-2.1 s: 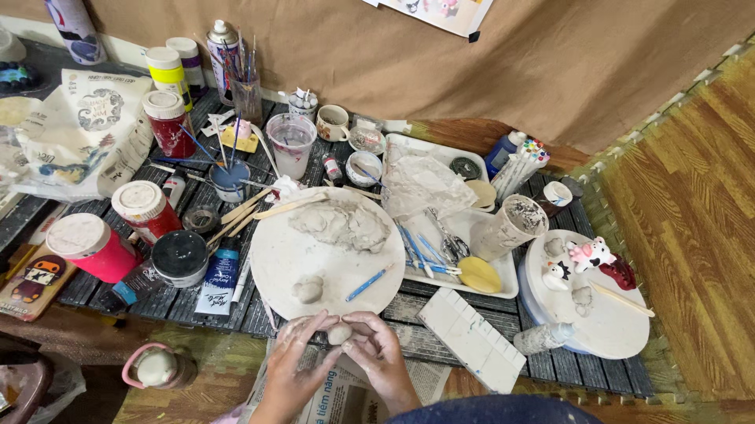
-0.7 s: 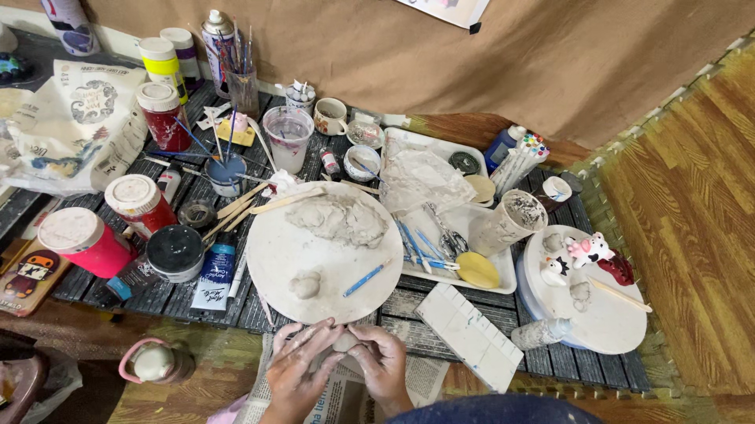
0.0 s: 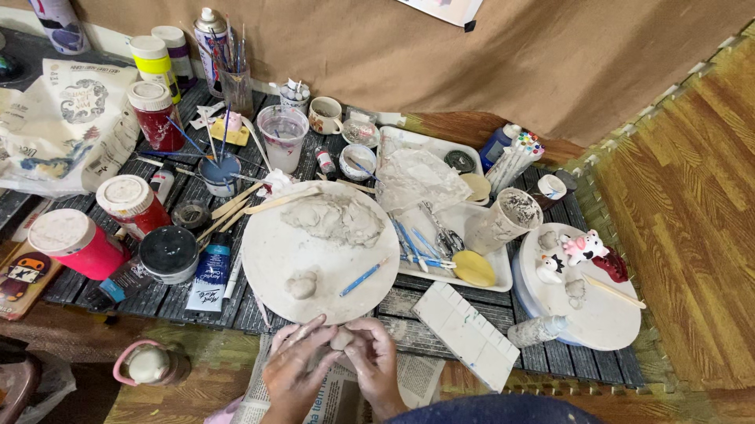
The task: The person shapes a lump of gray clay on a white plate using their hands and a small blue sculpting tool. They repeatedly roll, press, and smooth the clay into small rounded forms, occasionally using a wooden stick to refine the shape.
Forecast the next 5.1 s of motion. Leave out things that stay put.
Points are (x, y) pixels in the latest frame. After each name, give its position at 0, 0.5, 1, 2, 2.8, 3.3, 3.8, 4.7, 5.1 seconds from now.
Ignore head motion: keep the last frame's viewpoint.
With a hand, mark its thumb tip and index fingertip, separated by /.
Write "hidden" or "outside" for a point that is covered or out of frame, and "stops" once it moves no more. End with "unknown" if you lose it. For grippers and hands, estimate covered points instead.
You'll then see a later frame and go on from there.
small gray clay ball: (341, 339) (347, 340) (348, 339) (343, 346) (359, 348) (365, 351) (364, 342) (390, 322) (383, 302)
left hand: (340, 350)/(330, 334) (337, 350)/(330, 327) (336, 356)/(342, 347) (348, 365)/(333, 340) (350, 374)/(326, 324) (346, 368)/(343, 342) (354, 363)/(343, 330) (318, 302)/(316, 285) (310, 240)/(304, 204)
right hand: (346, 344)/(349, 328) (345, 350)/(351, 328) (347, 345)/(347, 327) (349, 355)/(348, 331) (384, 297)/(382, 339) (387, 302)/(389, 343) (404, 312)/(381, 327) (389, 303)/(377, 301) (346, 237)/(352, 214)

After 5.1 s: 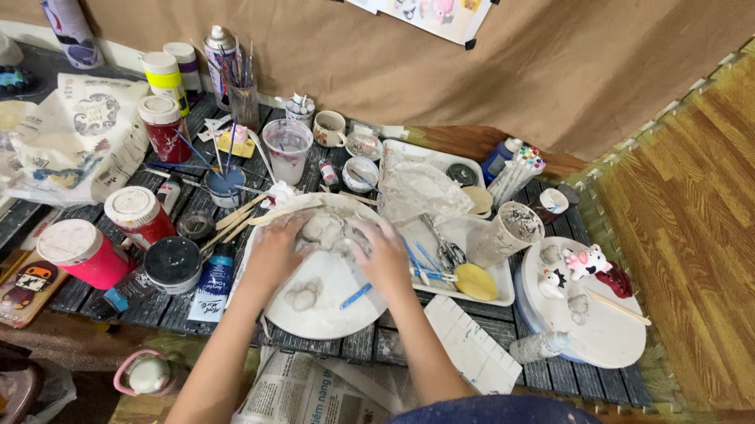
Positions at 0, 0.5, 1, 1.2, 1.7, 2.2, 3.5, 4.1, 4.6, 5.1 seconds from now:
small gray clay ball: (385, 312) (376, 287) (368, 262) (374, 285) (381, 304) (391, 329) (379, 323) (367, 323) hidden hidden
left hand: (314, 249)/(309, 214) (311, 248)/(301, 219) (309, 260)/(296, 216) (317, 272)/(301, 225) (347, 345)/(341, 306) (346, 347)/(343, 316) (349, 341)/(353, 312) (352, 337)/(357, 305) (336, 324)/(362, 319) (327, 324)/(356, 314)
right hand: (349, 246)/(356, 224) (338, 231)/(340, 216) (374, 241)/(364, 243) (386, 251)/(374, 261) (395, 272)/(383, 263) (431, 295)/(403, 323) (405, 295)/(389, 306) (405, 312)/(372, 310) (366, 373)/(372, 295) (336, 408)/(336, 327)

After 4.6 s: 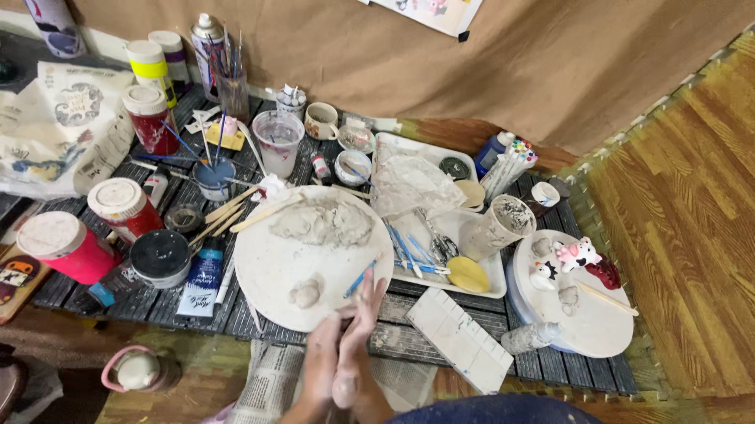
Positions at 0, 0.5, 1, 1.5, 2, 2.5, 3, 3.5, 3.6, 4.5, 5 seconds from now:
small gray clay ball: hidden hidden hidden hidden hidden hidden (351, 338) (338, 336) (335, 337) (327, 340) (335, 346)
left hand: (329, 318)/(355, 313) (319, 319)/(349, 308) (303, 339)/(334, 310) (260, 336)/(322, 288) (274, 332)/(319, 276) (303, 348)/(344, 307) (339, 339)/(350, 310) (342, 354)/(339, 313) (343, 356)/(339, 319) (326, 356)/(315, 318) (326, 364)/(323, 334)
right hand: (360, 367)/(365, 288) (329, 403)/(329, 321) (303, 398)/(306, 326) (298, 357)/(325, 291) (321, 361)/(335, 300) (365, 342)/(370, 284) (380, 297)/(383, 264) (337, 350)/(344, 322) (333, 352)/(335, 322) (329, 350)/(331, 324) (337, 357)/(339, 331)

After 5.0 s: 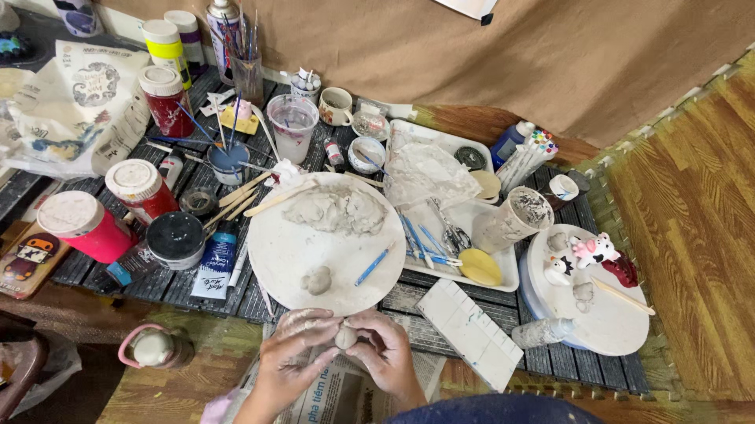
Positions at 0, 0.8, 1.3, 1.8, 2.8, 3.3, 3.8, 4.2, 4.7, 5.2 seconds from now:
small gray clay ball: (346, 337) (283, 279) (298, 247) (300, 247) (303, 252) (303, 254) stops
left hand: (336, 354)/(334, 325) (294, 296)/(291, 272) (300, 261)/(296, 241) (300, 268)/(298, 248) (302, 272)/(296, 258) (307, 262)/(301, 246) (304, 244)/(300, 228) (331, 225)/(340, 193) (293, 215)/(298, 197) (305, 274)/(304, 242)
right hand: (347, 347)/(350, 322) (354, 303)/(352, 289) (308, 254)/(306, 237) (311, 255)/(310, 243) (315, 258)/(312, 247) (324, 245)/(313, 245) (330, 245)/(320, 242) (339, 236)/(329, 240) (340, 233)/(331, 234) (348, 232)/(341, 223)

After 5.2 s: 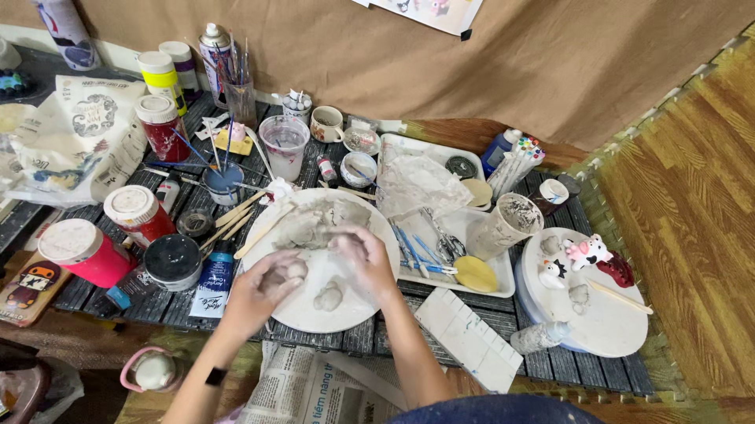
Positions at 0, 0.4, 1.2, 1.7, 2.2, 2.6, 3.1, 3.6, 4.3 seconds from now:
small gray clay ball: (295, 271) (318, 304) (326, 343) (332, 351) (327, 342) (327, 352) (335, 362) (336, 363) (330, 350)
left hand: (299, 287)/(298, 255) (322, 322)/(317, 289) (328, 361)/(324, 328) (331, 372)/(328, 336) (332, 356)/(314, 326) (326, 361)/(310, 329) (338, 365)/(307, 325) (336, 370)/(310, 324) (333, 370)/(325, 336)
right hand: (340, 243)/(333, 235) (330, 315)/(327, 293) (340, 356)/(334, 322) (331, 354)/(328, 338) (339, 353)/(336, 326) (332, 362)/(338, 331) (356, 347)/(319, 348) (353, 349)/(309, 359) (354, 342)/(317, 337)

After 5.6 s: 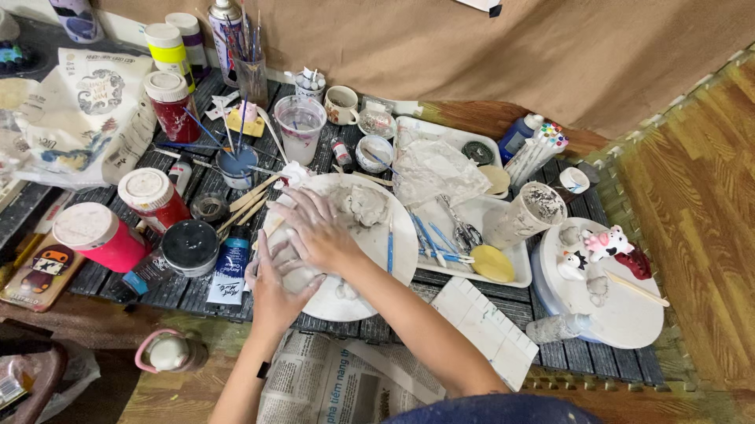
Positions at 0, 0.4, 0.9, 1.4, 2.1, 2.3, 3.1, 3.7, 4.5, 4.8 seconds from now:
small gray clay ball: hidden hidden (315, 273) (320, 265) (324, 269) (324, 273) (352, 314) (359, 320) (366, 316) (367, 318)
large gray clay lump: (344, 208) (340, 209) (331, 217) (335, 211) stops
left hand: (320, 282)/(259, 233) (320, 286)/(257, 234) (319, 290)/(274, 240) (319, 291)/(311, 274) (327, 287)/(315, 265) (328, 288)/(320, 265) (355, 329)/(351, 301) (356, 332)/(353, 312) (368, 330)/(361, 299) (365, 334)/(363, 306)
right hand: (282, 247)/(276, 204) (282, 242)/(264, 208) (317, 222)/(311, 211) (350, 286)/(328, 257) (357, 277)/(332, 266) (348, 273)/(326, 251) (363, 312)/(356, 303) (369, 305)/(358, 306) (370, 329)/(366, 302) (363, 333)/(365, 304)

